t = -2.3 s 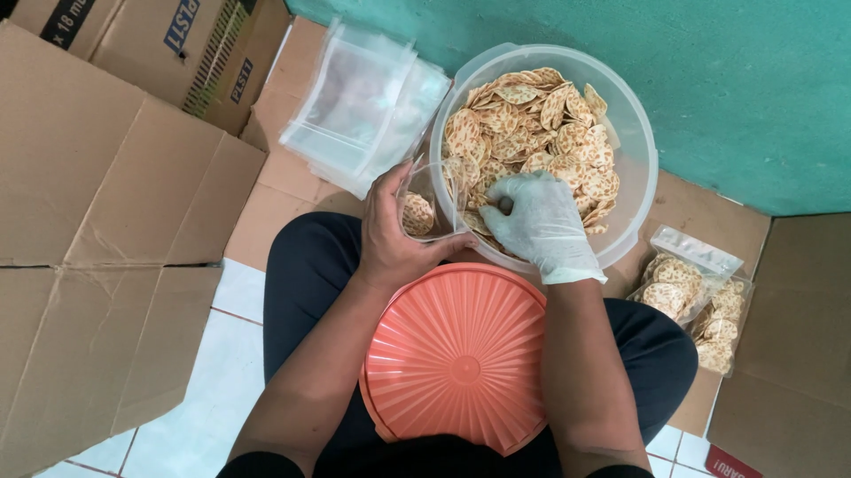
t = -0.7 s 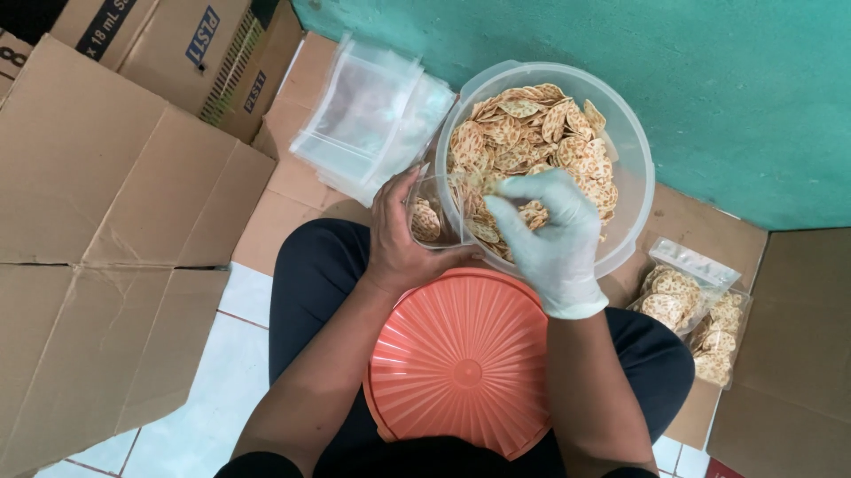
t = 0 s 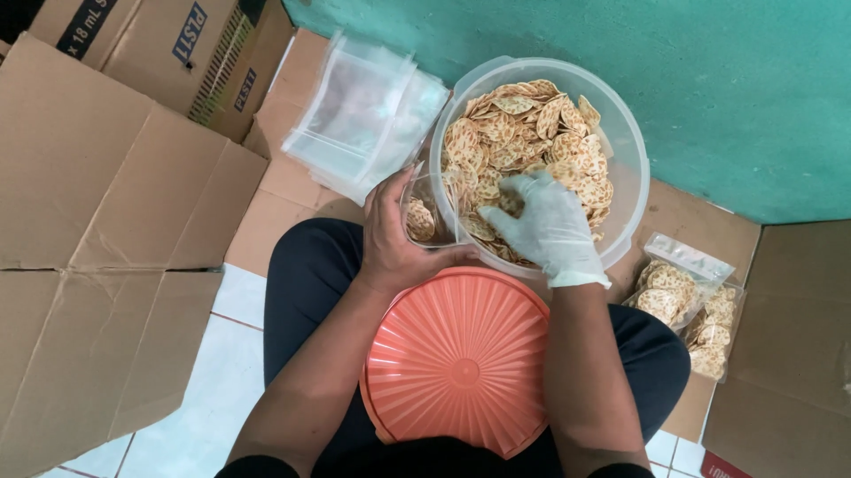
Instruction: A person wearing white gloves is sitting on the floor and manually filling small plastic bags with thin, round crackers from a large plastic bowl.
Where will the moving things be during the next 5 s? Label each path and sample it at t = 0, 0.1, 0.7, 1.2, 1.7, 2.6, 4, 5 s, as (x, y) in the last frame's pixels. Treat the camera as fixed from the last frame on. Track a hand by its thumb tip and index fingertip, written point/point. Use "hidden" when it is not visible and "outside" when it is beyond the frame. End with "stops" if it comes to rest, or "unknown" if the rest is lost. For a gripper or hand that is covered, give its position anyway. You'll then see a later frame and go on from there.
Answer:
thin round cracker: hidden hidden (495, 182) (478, 188) hidden hidden hidden hidden
right hand: (492, 215)/(507, 191) (490, 224)/(497, 202) (502, 190)/(499, 174) (481, 200)/(497, 178) (498, 200)/(506, 176) (503, 197)/(493, 177) (488, 221)/(488, 209) (537, 210)/(531, 206)

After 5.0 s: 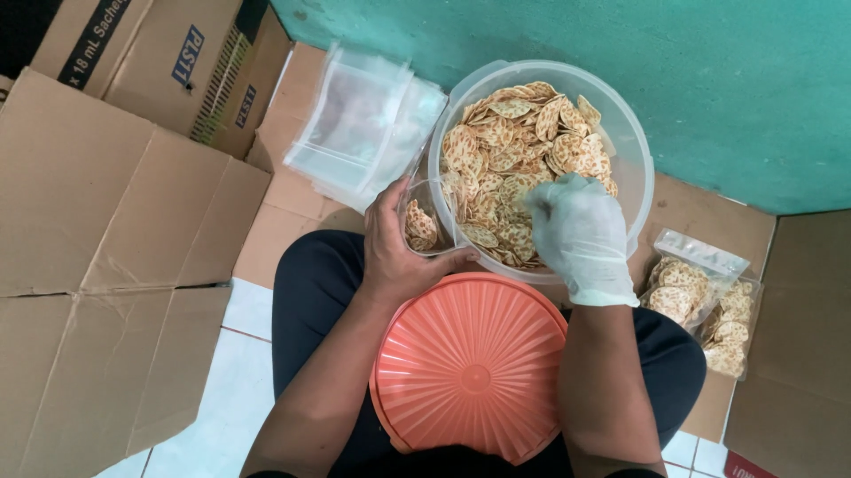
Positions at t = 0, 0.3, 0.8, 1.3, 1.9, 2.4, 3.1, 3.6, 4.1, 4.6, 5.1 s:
thin round cracker: (519, 202) (501, 172) hidden hidden hidden hidden hidden hidden hidden hidden hidden
right hand: (540, 214)/(534, 209) (496, 194)/(518, 167) (491, 188)/(493, 170) (492, 220)/(486, 198) (493, 202)/(490, 192) (490, 221)/(484, 210) (462, 213)/(482, 182) (492, 213)/(504, 186) (491, 213)/(479, 195) (504, 194)/(508, 180) (475, 212)/(519, 195)

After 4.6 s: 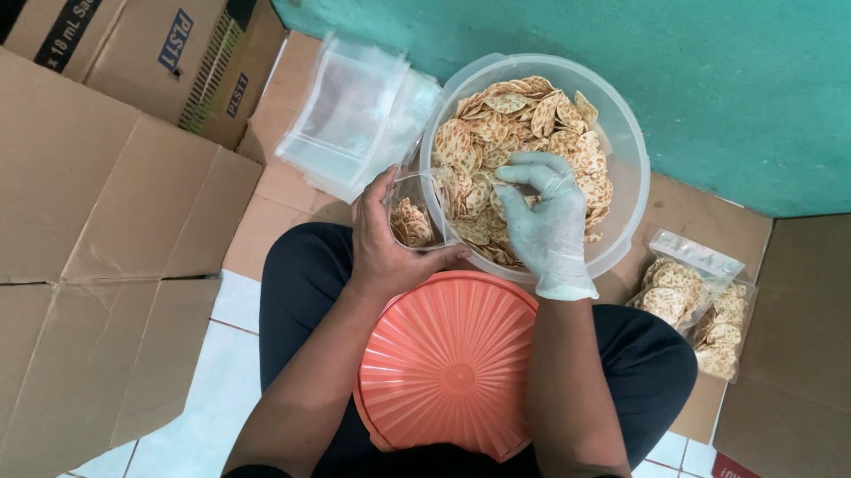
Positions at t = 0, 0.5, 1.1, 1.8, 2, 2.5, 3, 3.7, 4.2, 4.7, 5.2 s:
thin round cracker: (489, 182) (470, 183) hidden hidden hidden hidden hidden hidden hidden hidden hidden
large round speckled cracker: hidden hidden hidden (490, 198) (482, 198) (478, 205) (483, 188) (417, 225) hidden hidden hidden
right hand: (495, 189)/(499, 174) (464, 207)/(508, 189) (488, 198)/(495, 172) (489, 215)/(498, 185) (495, 207)/(492, 183) (488, 206)/(484, 181) (499, 197)/(510, 191) (419, 262)/(417, 218) (398, 265)/(410, 224) (394, 269)/(405, 222) (407, 257)/(417, 220)

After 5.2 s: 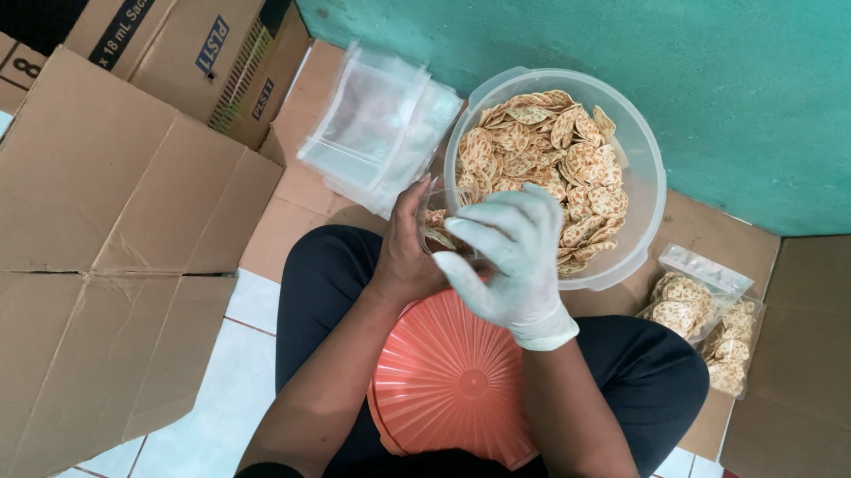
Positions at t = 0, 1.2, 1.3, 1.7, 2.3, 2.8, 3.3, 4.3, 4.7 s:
left hand: (483, 259)/(427, 178) (477, 265)/(429, 187) (476, 257)/(433, 185) (474, 263)/(426, 183) (473, 268)/(419, 178) (484, 270)/(416, 174) (476, 258)/(415, 184) (481, 261)/(410, 188) (487, 264)/(413, 180)
right hand: (432, 259)/(444, 224) (410, 278)/(440, 225) (414, 279)/(436, 219) (418, 290)/(434, 228) (421, 273)/(435, 237) (473, 221)/(471, 182) (487, 214)/(479, 184) (496, 201)/(481, 194) (502, 189)/(494, 169)

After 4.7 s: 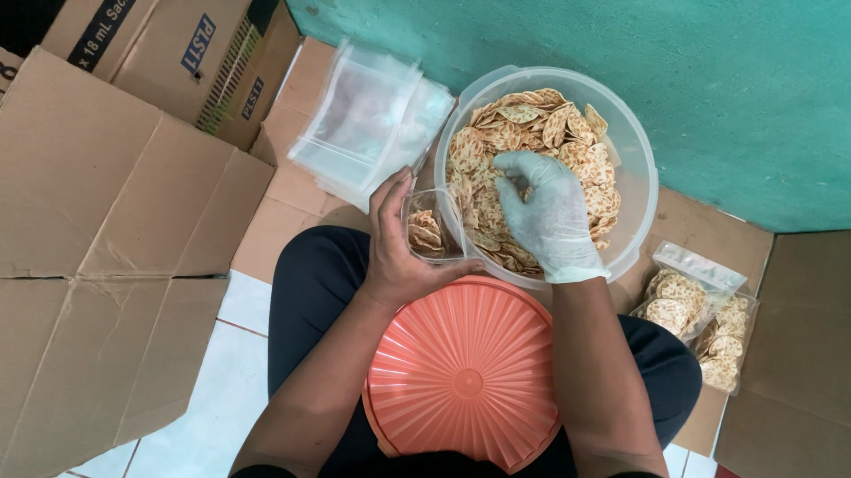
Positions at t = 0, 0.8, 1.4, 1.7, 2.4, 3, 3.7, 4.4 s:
clear plastic bag partly filled with crackers: (433, 226) (435, 226) (417, 216) (435, 216) (432, 213) (440, 222) (441, 224) (411, 213)
round speckled cracker: hidden hidden hidden (483, 209) (503, 180) (436, 226) (429, 231) hidden
left hand: (485, 262)/(410, 178) (485, 260)/(420, 173) (470, 245)/(389, 187) (479, 260)/(413, 177) (484, 249)/(402, 163) (486, 246)/(421, 173) (480, 254)/(422, 182) (461, 228)/(395, 179)
right hand: (499, 186)/(491, 166) (461, 199)/(473, 172) (490, 218)/(489, 205) (502, 208)/(490, 196) (522, 181)/(548, 161) (450, 212)/(449, 203) (425, 286)/(438, 225) (484, 215)/(497, 173)

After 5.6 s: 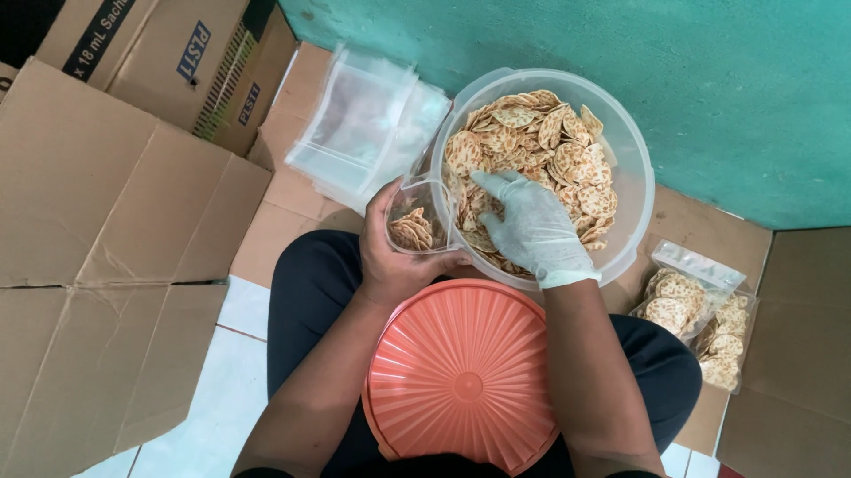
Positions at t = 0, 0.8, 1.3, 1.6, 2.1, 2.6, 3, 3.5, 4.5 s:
thin round cracker: hidden hidden (491, 177) (460, 200) hidden hidden hidden hidden hidden
right hand: (487, 218)/(472, 179) (501, 191)/(498, 175) (501, 172)/(512, 148) (461, 214)/(481, 186) (490, 189)/(492, 158) (481, 213)/(471, 196) (495, 194)/(491, 164) (503, 188)/(498, 162) (521, 193)/(553, 162)

